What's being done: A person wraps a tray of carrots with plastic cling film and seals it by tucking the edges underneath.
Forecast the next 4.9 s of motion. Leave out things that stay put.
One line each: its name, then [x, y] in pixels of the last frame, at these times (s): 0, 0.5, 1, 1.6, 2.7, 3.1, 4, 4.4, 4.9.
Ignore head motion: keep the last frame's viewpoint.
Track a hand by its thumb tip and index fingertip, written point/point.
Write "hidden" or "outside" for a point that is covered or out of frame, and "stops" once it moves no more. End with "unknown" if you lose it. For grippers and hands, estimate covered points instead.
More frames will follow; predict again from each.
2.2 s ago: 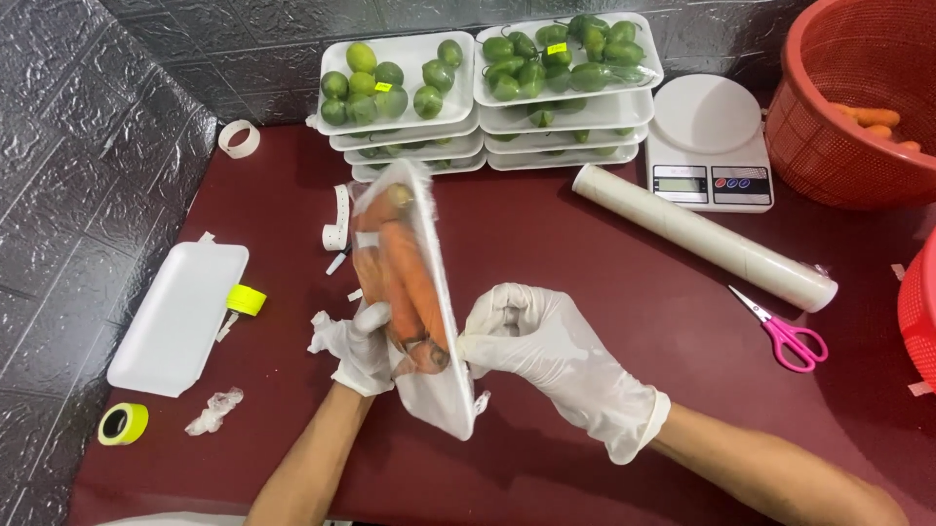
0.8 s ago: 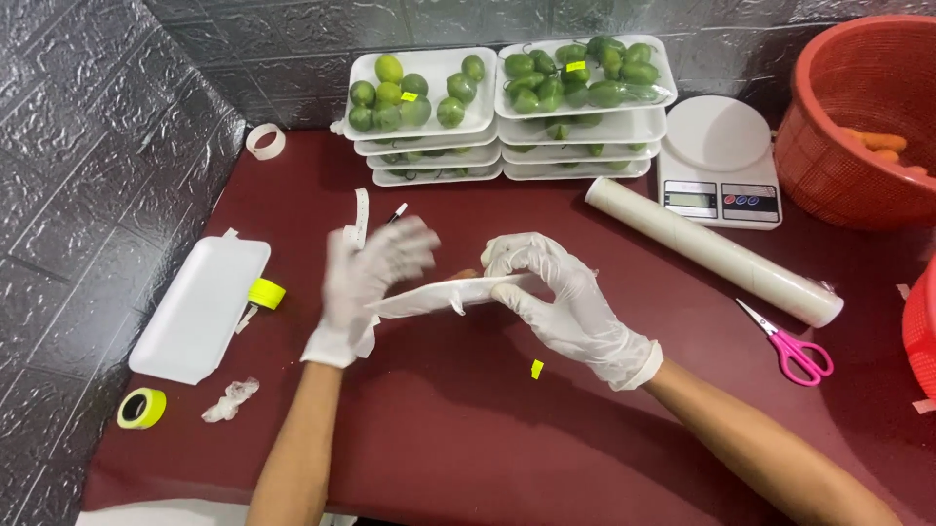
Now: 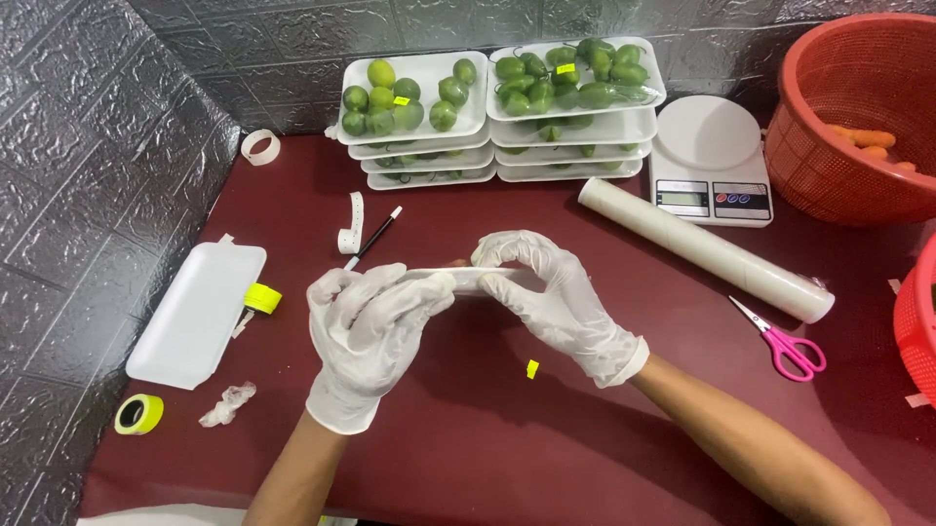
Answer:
plastic-wrapped white tray of carrots: [459, 282] [463, 278] [471, 276] [495, 264] [495, 261] [497, 263] [458, 268] [459, 282] [434, 307]
left hand: [433, 275]/[425, 295] [460, 273]/[443, 283] [487, 265]/[464, 269] [490, 265]/[505, 216] [495, 268]/[483, 207] [514, 268]/[506, 236] [411, 267]/[392, 237] [396, 287]/[374, 245] [415, 295]/[392, 269]
right hand: [479, 281]/[481, 271] [484, 278]/[486, 266] [482, 281]/[491, 266] [499, 249]/[510, 234] [503, 252]/[514, 233] [506, 274]/[518, 266] [506, 250]/[509, 247] [486, 277]/[495, 255] [442, 293]/[461, 266]

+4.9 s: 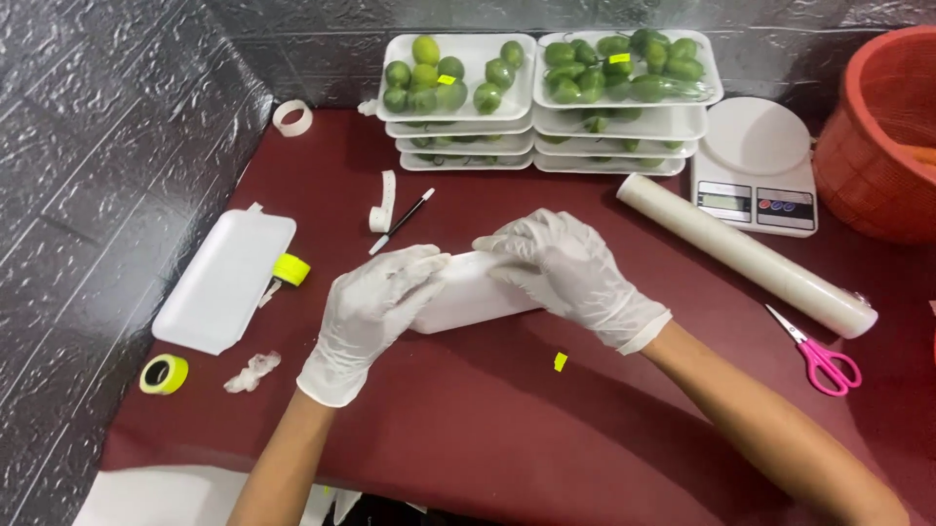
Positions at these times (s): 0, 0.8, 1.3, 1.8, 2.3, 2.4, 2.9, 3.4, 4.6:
plastic-wrapped white tray of carrots: [474, 289] [477, 291] [476, 291] [471, 296] [472, 295] [475, 294] [486, 292] [492, 286] [494, 286]
left hand: [458, 276]/[439, 247] [415, 272]/[431, 268] [444, 311]/[446, 288] [427, 277]/[416, 244] [448, 272]/[444, 264] [448, 272]/[444, 266] [491, 279]/[470, 263] [486, 259]/[483, 255] [480, 293]/[489, 269]
right hand: [481, 276]/[500, 250] [465, 279]/[475, 244] [458, 283]/[474, 250] [460, 285]/[467, 251] [468, 285]/[467, 252] [481, 283]/[480, 251] [504, 265]/[515, 245] [500, 268]/[509, 237] [506, 264]/[505, 253]

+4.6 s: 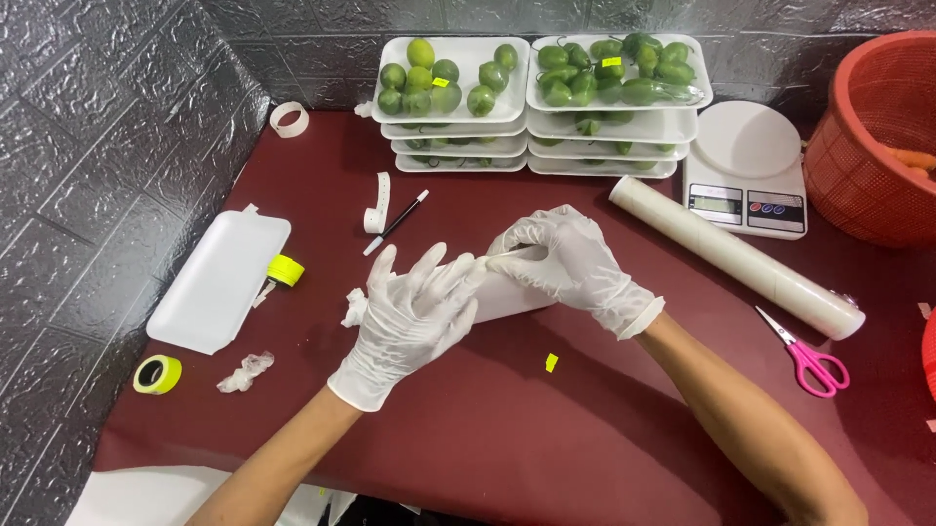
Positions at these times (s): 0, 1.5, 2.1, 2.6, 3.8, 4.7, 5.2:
plastic-wrapped white tray of carrots: [486, 286] [479, 289] [486, 279] [480, 277] [486, 278] [484, 281] [525, 252]
left hand: [471, 294]/[480, 270] [444, 234]/[443, 220] [513, 226]/[501, 224] [524, 231]/[506, 241] [494, 251]/[488, 232] [512, 253]/[508, 245] [526, 224]/[520, 218]
right hand: [499, 265]/[497, 254] [520, 261]/[535, 261] [524, 269]/[532, 262] [518, 256]/[521, 248] [520, 246]/[523, 246] [535, 265]/[534, 255] [551, 231]/[554, 209]

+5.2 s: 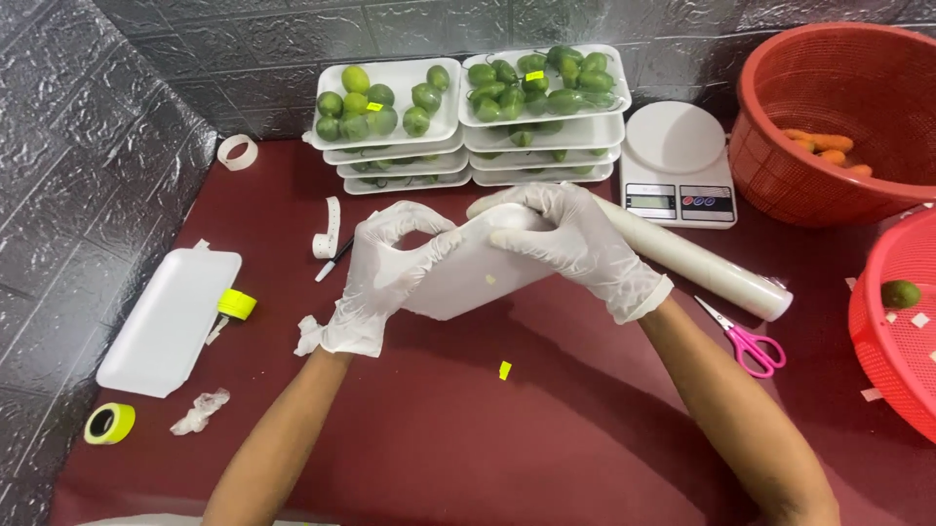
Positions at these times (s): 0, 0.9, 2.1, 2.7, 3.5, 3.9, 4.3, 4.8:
plastic-wrapped white tray of carrots: [461, 266] [480, 262] [481, 257] [482, 260] [478, 262] [487, 253] [490, 258] [476, 265]
left hand: [462, 239]/[456, 233] [479, 215]/[477, 213] [472, 254]/[473, 251] [453, 280]/[451, 244] [481, 238]/[472, 230] [473, 225]/[463, 219] [454, 237]/[446, 234] [435, 242]/[421, 197]
right hand: [479, 244]/[482, 223] [485, 254]/[484, 223] [466, 241]/[469, 213] [472, 237]/[474, 213] [468, 250]/[480, 219] [463, 250]/[475, 183] [478, 254]/[493, 192] [466, 249]/[478, 221]

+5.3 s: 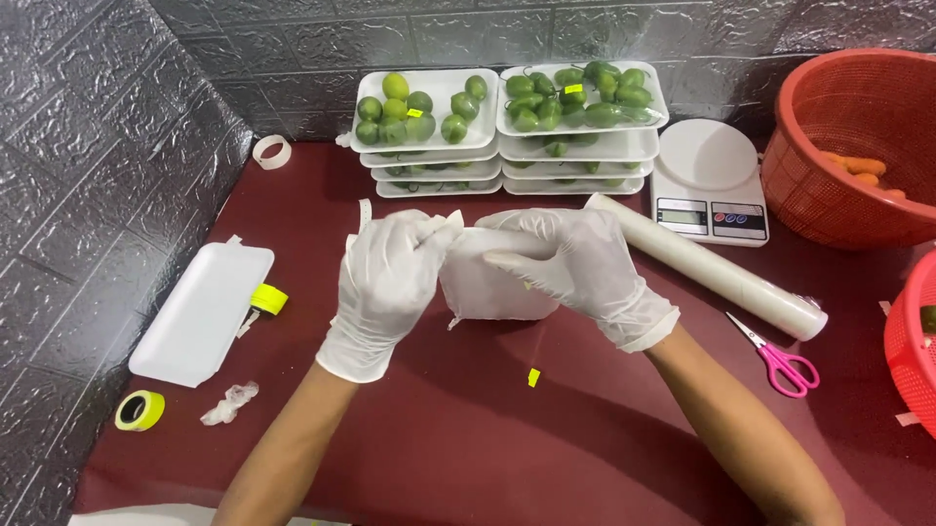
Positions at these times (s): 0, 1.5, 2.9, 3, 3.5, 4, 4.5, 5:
plastic-wrapped white tray of carrots: [497, 273] [488, 284] [495, 285] [496, 283] [501, 283] [512, 284] [501, 310] [551, 405]
left hand: [450, 224]/[449, 234] [443, 248]/[439, 237] [447, 262]/[448, 259] [448, 261]/[450, 258] [502, 245]/[500, 240] [493, 248]/[494, 248] [430, 271]/[442, 249] [476, 315]/[483, 325]
right hand: [486, 257]/[495, 235] [482, 274]/[477, 253] [500, 273]/[502, 235] [506, 270]/[510, 238] [505, 274]/[511, 254] [510, 265]/[510, 237] [544, 314]/[544, 301] [644, 453]/[634, 440]

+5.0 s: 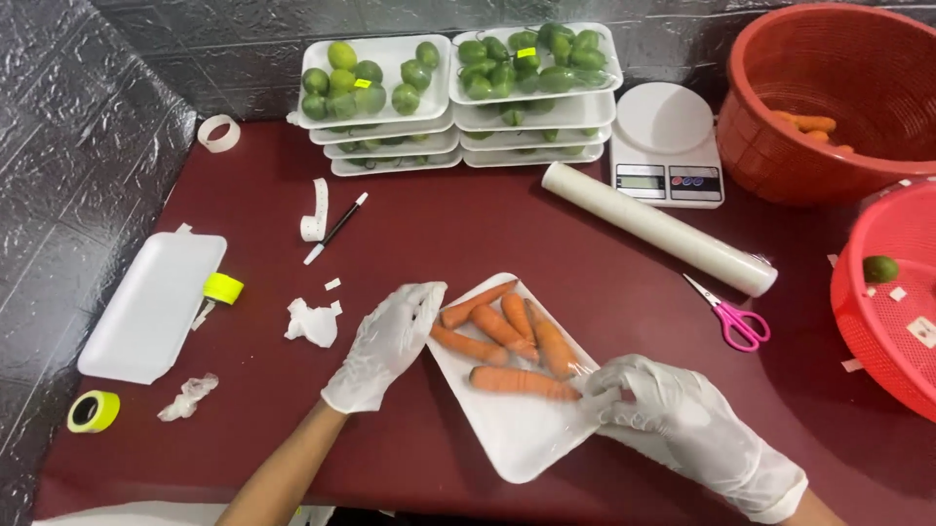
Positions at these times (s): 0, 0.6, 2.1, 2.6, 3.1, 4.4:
plastic-wrapped white tray of carrots: [515, 374] [527, 352] [454, 321] [448, 288] [438, 255] [540, 30]
left hand: [435, 290]/[446, 299] [466, 294]/[457, 326] [365, 330]/[391, 297] [361, 299]/[380, 292] [336, 246]/[390, 227] [459, 24]/[478, 1]
right hand: [605, 414]/[596, 402] [630, 354]/[633, 325] [534, 267]/[534, 278] [527, 249]/[528, 258] [542, 241]/[528, 252] [509, 259]/[498, 263]

